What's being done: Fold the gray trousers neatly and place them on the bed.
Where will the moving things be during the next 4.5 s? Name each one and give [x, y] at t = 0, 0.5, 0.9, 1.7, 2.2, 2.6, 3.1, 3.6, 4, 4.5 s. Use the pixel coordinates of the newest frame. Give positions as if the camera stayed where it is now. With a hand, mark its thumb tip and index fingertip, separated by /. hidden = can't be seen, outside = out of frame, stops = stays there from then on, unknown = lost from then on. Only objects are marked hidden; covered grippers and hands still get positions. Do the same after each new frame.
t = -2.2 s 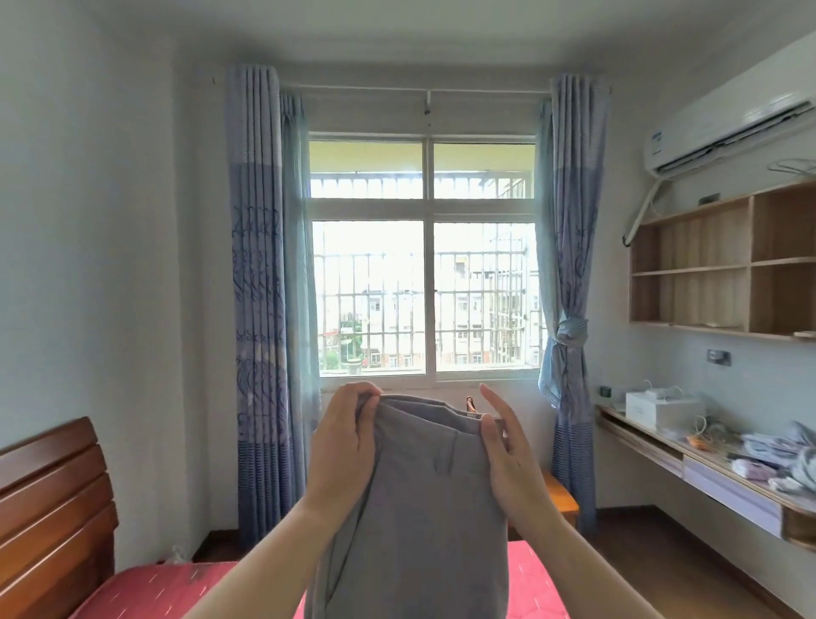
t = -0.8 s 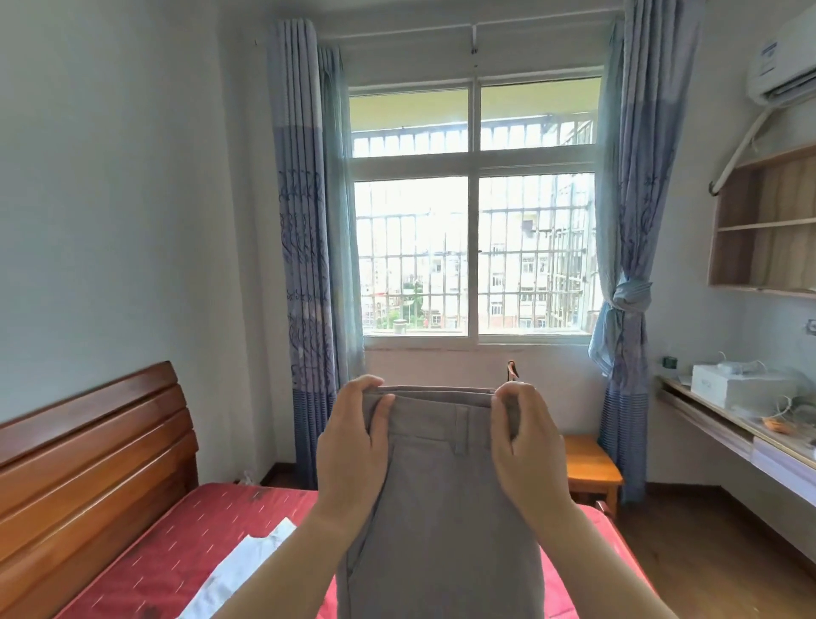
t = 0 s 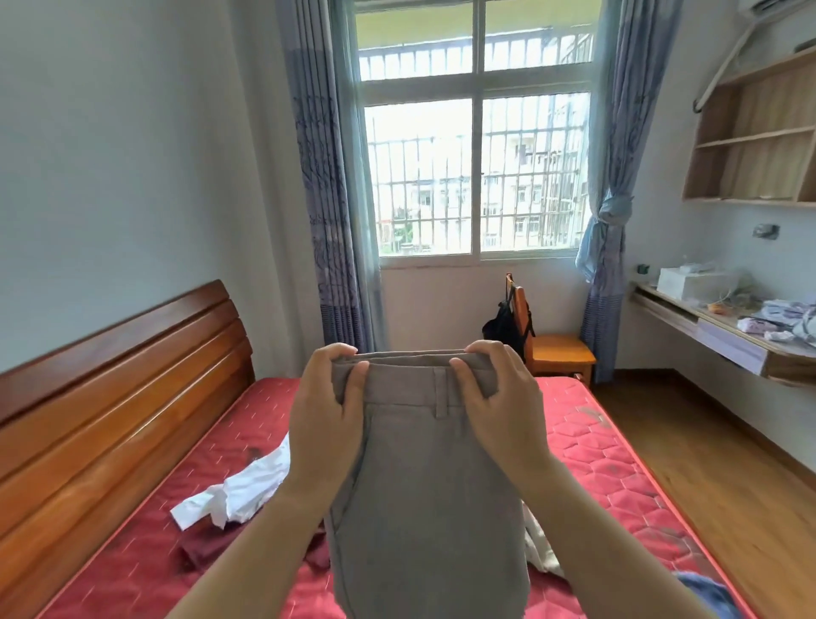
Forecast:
gray trousers: [427, 491] [409, 586] [447, 504] [441, 564] [442, 606] [441, 615] outside outside outside outside
left hand: [364, 362]/[360, 354] [352, 408]/[345, 397] [410, 398]/[406, 391] [421, 565]/[416, 556] outside outside outside outside outside outside
right hand: [456, 362]/[465, 356] [448, 411]/[458, 405] [473, 404]/[480, 402] [463, 575]/[470, 564] outside outside outside outside outside outside

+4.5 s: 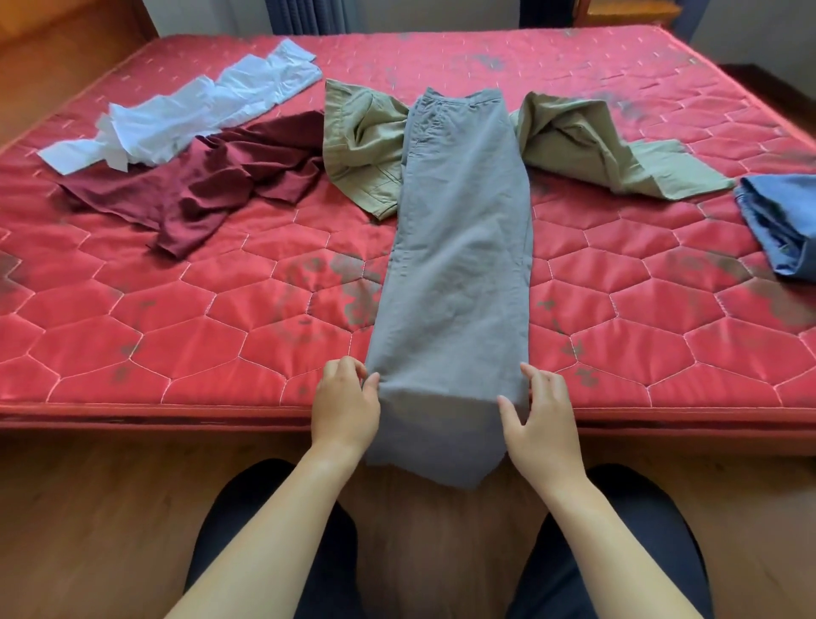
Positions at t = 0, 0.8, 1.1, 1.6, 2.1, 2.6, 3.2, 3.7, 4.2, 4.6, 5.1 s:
gray trousers: [456, 274] [466, 257] [468, 254] [480, 226] [492, 253] [464, 225] [465, 276] [459, 288] [460, 298] [455, 298] [473, 296]
left hand: [372, 368]/[365, 374] [404, 197]/[407, 187] [409, 259]/[411, 212] [401, 205]/[405, 199] [405, 147]/[405, 138] [401, 276]/[378, 263] [406, 340]/[400, 313] [386, 305]/[378, 282] [386, 308]/[379, 284] [388, 310]/[380, 283] [451, 282]/[442, 261]
right hand: [502, 396]/[521, 363] [540, 218]/[539, 197] [530, 266]/[536, 226] [570, 210]/[577, 203] [608, 135]/[624, 123] [518, 282]/[539, 264] [511, 355]/[525, 320] [510, 346]/[500, 328] [476, 178]/[495, 146] [481, 293]/[490, 266] [515, 187]/[537, 193]

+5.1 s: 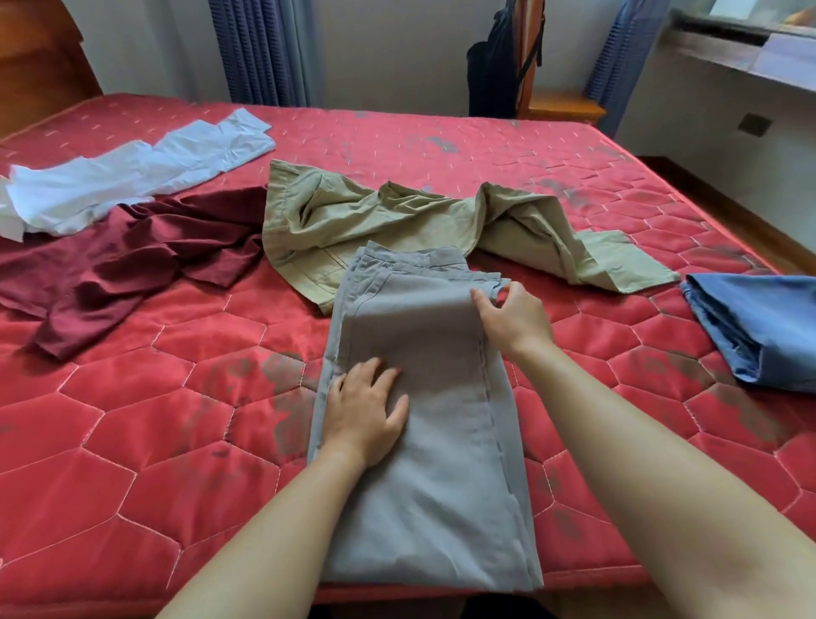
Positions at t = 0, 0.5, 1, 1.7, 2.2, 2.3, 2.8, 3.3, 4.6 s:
gray trousers: [431, 408] [424, 384] [412, 396] [405, 368] [411, 412] [412, 414] [413, 411] [407, 381] [416, 345]
left hand: [405, 393]/[396, 364] [407, 392]/[398, 354] [405, 385]/[401, 363] [388, 267]/[396, 245] [374, 377]/[379, 361] [365, 416]/[370, 393] [358, 552]/[368, 523] [341, 504]/[350, 493] [366, 326]/[336, 289]
right hand: [474, 288]/[498, 292] [463, 263]/[459, 230] [420, 344]/[434, 311] [415, 342]/[431, 311] [416, 348]/[420, 319] [415, 372]/[418, 341] [447, 595]/[443, 536] [469, 472]/[466, 471] [456, 326]/[478, 290]

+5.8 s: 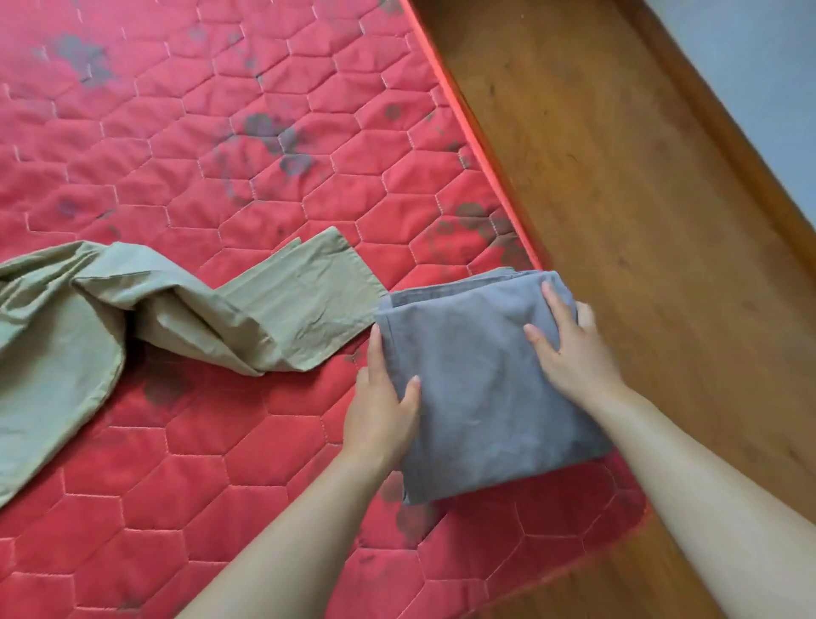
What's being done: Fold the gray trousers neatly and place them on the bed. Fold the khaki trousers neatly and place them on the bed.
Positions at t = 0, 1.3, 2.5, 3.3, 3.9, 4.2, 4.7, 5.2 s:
gray trousers: [485, 383] hidden hidden [409, 396] stops
khaki trousers: [108, 313] [108, 313] [113, 354] [199, 385] [216, 376] [225, 383] [221, 381] outside
left hand: [417, 377]/[373, 322] outside outside [42, 545]/[62, 506] [104, 581]/[106, 555] [125, 583]/[125, 547] [78, 612]/[73, 576] unknown
right hand: [528, 326]/[544, 283] outside [59, 395]/[47, 400] [193, 466]/[190, 442] [280, 481]/[275, 469] [334, 480]/[326, 472] [313, 472]/[300, 448] unknown

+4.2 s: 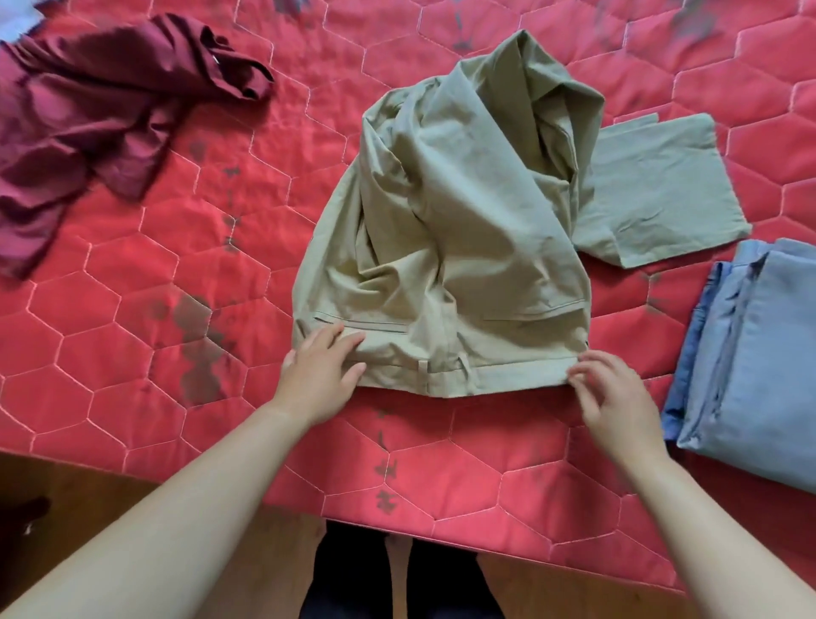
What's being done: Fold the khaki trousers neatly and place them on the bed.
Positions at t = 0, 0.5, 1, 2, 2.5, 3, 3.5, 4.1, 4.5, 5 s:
left hand: [360, 360]/[362, 330] [316, 359]/[319, 328] unknown
right hand: [576, 386]/[572, 374] [564, 367]/[564, 337] unknown

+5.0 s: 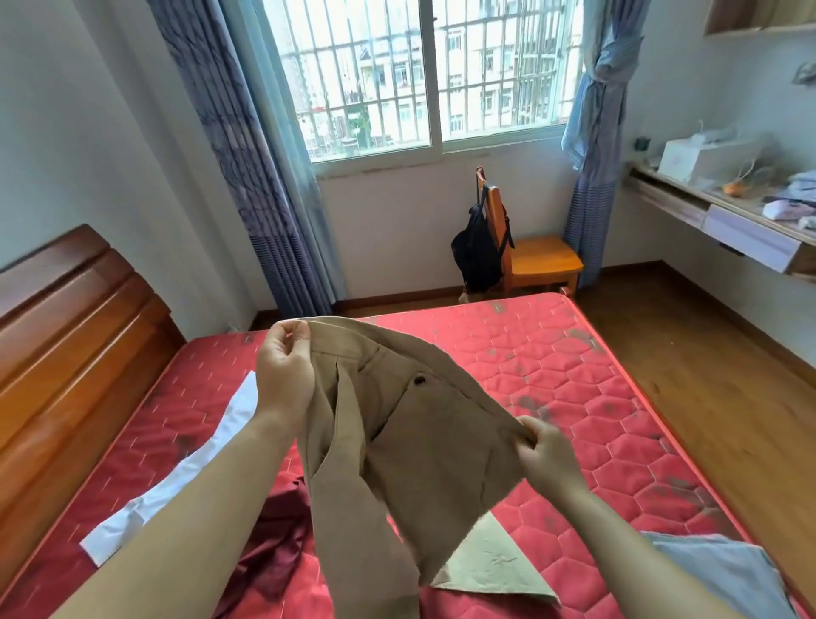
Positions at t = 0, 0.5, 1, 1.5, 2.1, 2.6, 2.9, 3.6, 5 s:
khaki trousers: [402, 459] [410, 430] [386, 383] [297, 80] [330, 131] [418, 393] [455, 542] [459, 467] [467, 513]
left hand: [301, 321]/[313, 326] [348, 352]/[358, 353] [336, 270]/[339, 274] outside outside [325, 236]/[290, 190] [394, 495]/[368, 428] [437, 422]/[411, 384] [432, 535]/[431, 528]
right hand: [511, 441]/[503, 446] [450, 354]/[451, 363] [433, 278]/[428, 250] outside outside [481, 272]/[506, 196] [498, 477]/[503, 433] [472, 406]/[486, 380] [508, 536]/[521, 511]

